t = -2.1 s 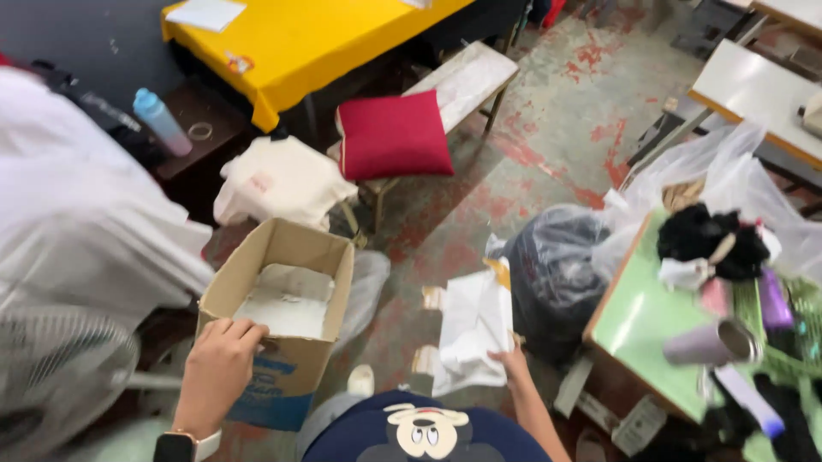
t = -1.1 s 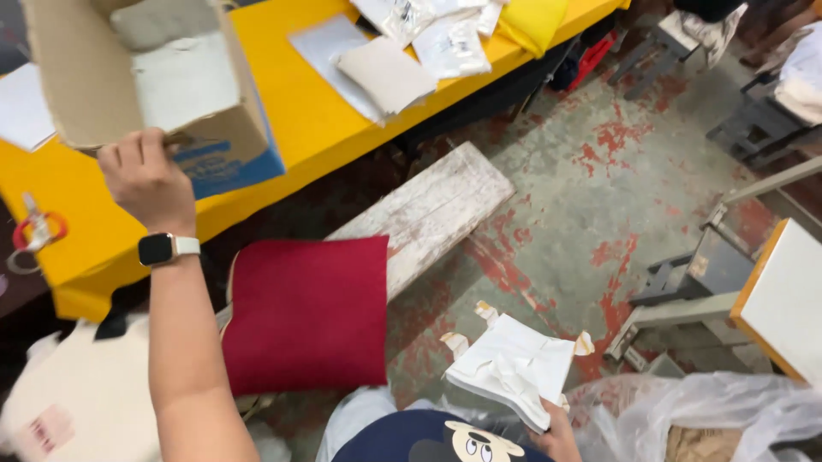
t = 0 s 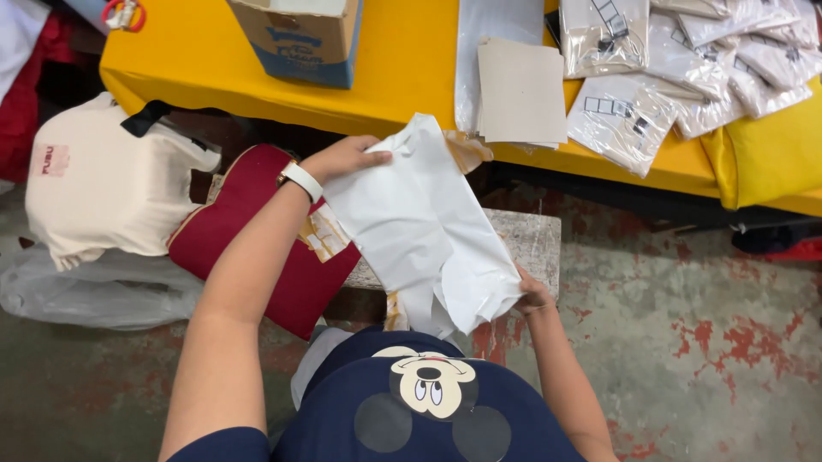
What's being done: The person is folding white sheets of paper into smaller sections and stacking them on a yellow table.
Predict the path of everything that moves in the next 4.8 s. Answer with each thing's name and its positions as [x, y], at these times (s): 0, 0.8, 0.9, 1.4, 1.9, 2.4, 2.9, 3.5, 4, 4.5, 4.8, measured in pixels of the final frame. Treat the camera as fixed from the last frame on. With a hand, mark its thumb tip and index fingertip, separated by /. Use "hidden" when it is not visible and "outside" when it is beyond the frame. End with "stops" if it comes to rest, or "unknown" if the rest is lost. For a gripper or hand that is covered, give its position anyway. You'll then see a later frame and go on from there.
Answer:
torn white wrapper with brown tape: [421, 228] [400, 240] [405, 246] [413, 245] [421, 241] [449, 238] [442, 178] [299, 215] [186, 238] [293, 181] [445, 43]
left hand: [394, 153]/[387, 152] [316, 199]/[327, 203] [321, 209]/[331, 214] [327, 196]/[343, 200] [345, 203]/[363, 208] [376, 199]/[387, 196] [388, 123]/[381, 111] [211, 162]/[210, 156] [26, 255]/[29, 242] [220, 227]/[204, 232] [399, 62]/[369, 56]
right hand: [513, 284]/[491, 247] [469, 249]/[463, 242] [474, 256]/[468, 250] [500, 252]/[484, 249] [490, 242]/[480, 239] [521, 249]/[514, 239] [515, 197]/[503, 189] [407, 245]/[407, 244] [370, 191]/[382, 197] [380, 93]/[400, 105] outside

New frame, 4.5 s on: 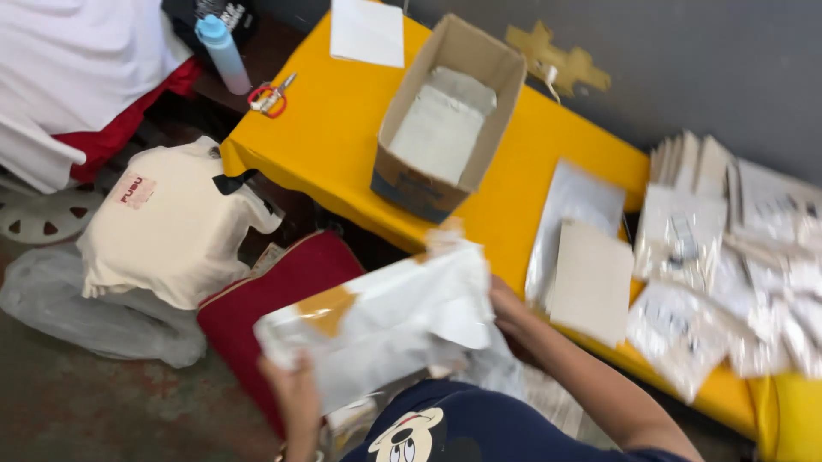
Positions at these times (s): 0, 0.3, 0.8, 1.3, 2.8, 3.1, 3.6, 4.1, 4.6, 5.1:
torn white wrapper with brown tape: [383, 321] [550, 228] [537, 224] [570, 201] [467, 205] [451, 175] [450, 177] [450, 176] [448, 173] [440, 182]
thick stack of white paper: hidden hidden hidden hidden hidden hidden [484, 222] [479, 223] [478, 217] [496, 196]
left hand: [301, 352]/[281, 349] [512, 239]/[482, 219] [423, 278]/[398, 275] [526, 224]/[515, 220] [537, 57]/[529, 70] [448, 123]/[453, 111] [472, 163]/[489, 159] [464, 134]/[469, 121] [427, 143]/[434, 127] [442, 145]/[451, 128]
right hand: [490, 265]/[496, 271] [601, 182]/[602, 192] [595, 209]/[592, 210] [621, 184]/[624, 173] [530, 243]/[535, 247] [496, 209]/[500, 213] [490, 214]/[506, 215] [484, 216]/[507, 228] [441, 172]/[443, 168] [444, 184]/[459, 178]

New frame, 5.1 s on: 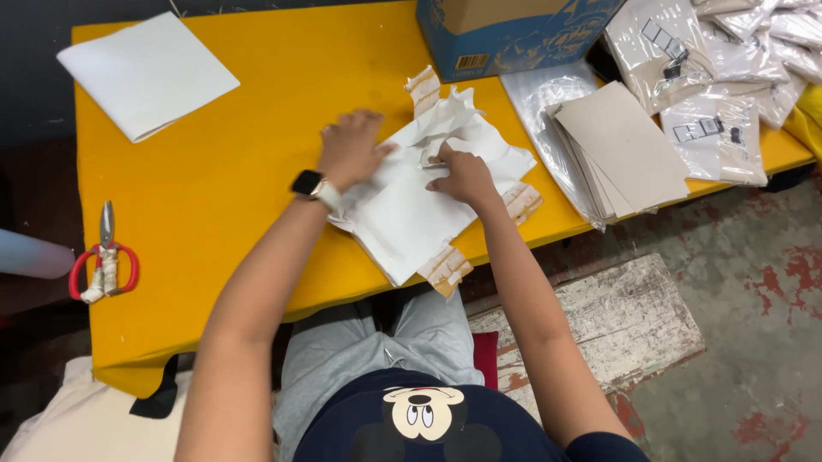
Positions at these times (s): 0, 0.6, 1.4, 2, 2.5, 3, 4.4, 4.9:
torn white wrapper with brown tape: [424, 190] [418, 184] [435, 187] [423, 199] [434, 174] [376, 193] [369, 173] [388, 173]
thick stack of white paper: [495, 151] [465, 158] [470, 164] [475, 159] [535, 102] [445, 160] [462, 188] [468, 197]
left hand: [393, 145]/[382, 116] [400, 149]/[390, 124] [452, 208]/[443, 172] [419, 183]/[410, 140] [373, 152]/[359, 170] [306, 168]/[288, 187] [318, 117]/[294, 122] [312, 118]/[301, 128]
right hand: [431, 187]/[439, 166] [494, 278]/[501, 271] [496, 190]/[487, 197] [496, 176]/[495, 170] [576, 114]/[565, 103] [471, 151]/[466, 149] [510, 205]/[504, 195] [492, 192]/[492, 201]

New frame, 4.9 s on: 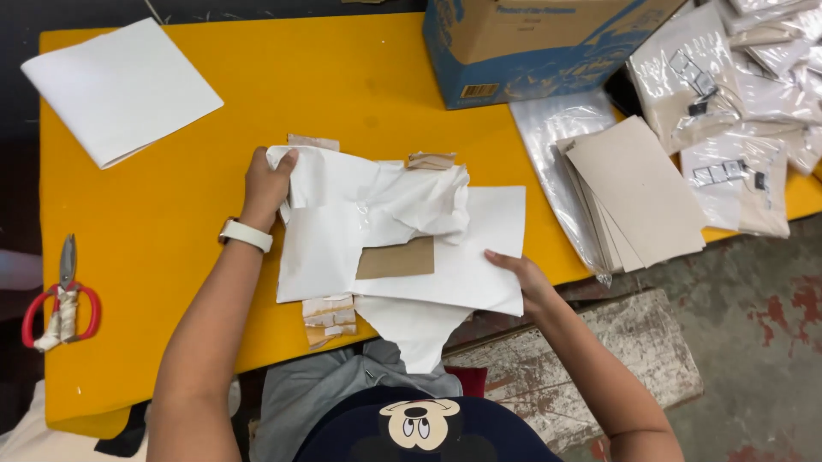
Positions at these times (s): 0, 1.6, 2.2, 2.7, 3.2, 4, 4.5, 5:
torn white wrapper with brown tape: [366, 231] hidden outside stops
thick stack of white paper: [456, 250] [472, 220] [465, 227] [444, 200] [313, 91] [306, 94] stops
thin bunch of white paper sheets: hidden hidden hidden hidden hidden hidden [276, 123] [316, 219]
right hand: [482, 251]/[483, 252] [536, 273]/[535, 256] [545, 268]/[531, 262] [505, 235]/[505, 222] [392, 97]/[402, 101] [276, 158]/[273, 134] [286, 175]/[286, 172] [386, 175]/[412, 156]

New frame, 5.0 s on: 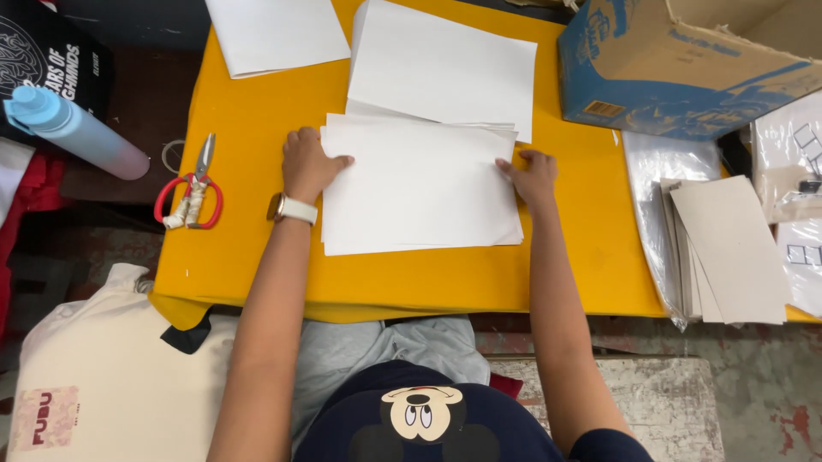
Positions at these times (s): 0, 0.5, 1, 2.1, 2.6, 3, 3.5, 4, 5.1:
thin bunch of white paper sheets: [421, 185] [474, 155] [437, 206] [412, 203] [412, 207] [444, 209] [443, 165] [441, 173] [436, 170]
left hand: [344, 161]/[315, 140] [368, 152]/[364, 123] [352, 178]/[346, 163] [344, 181]/[329, 144] [332, 160]/[314, 148] [363, 192]/[338, 144] [348, 178]/[347, 155] [342, 167]/[333, 147] [348, 214]/[340, 189]
right hand: [494, 163]/[522, 153] [583, 155]/[609, 144] [538, 174]/[553, 147] [433, 115]/[432, 104] [413, 252]/[413, 248] [514, 199]/[540, 182] [527, 178]/[549, 152] [532, 167]/[550, 138] [544, 156]/[549, 133]

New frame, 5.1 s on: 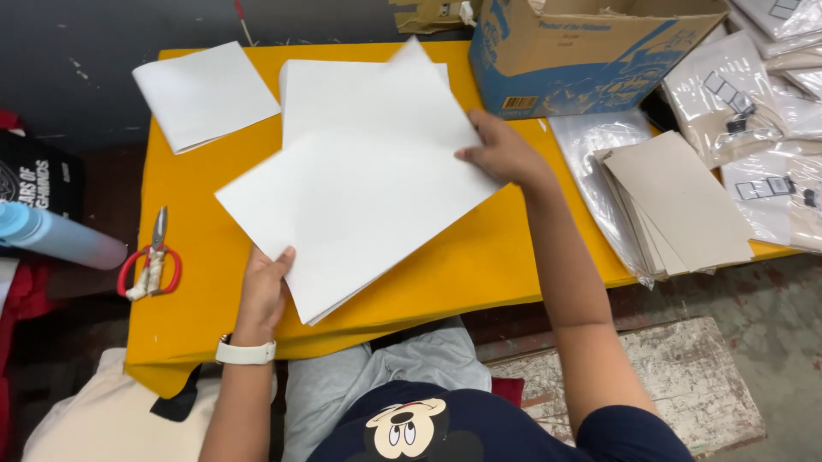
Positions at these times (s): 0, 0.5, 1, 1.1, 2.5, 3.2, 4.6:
thin bunch of white paper sheets: [366, 186] [361, 229] [378, 216] [365, 241] [375, 247] stops
left hand: [291, 244]/[282, 224] [287, 252]/[276, 236] [304, 248]/[301, 237] [318, 221]/[315, 221] [368, 240]/[349, 212] [367, 242]/[347, 215] [390, 212]/[402, 182]
right hand: [459, 151]/[459, 130] [433, 198]/[442, 183] [463, 187]/[465, 180] [450, 190]/[453, 182] [431, 209]/[423, 197] [401, 243]/[389, 232] [389, 252]/[388, 230]

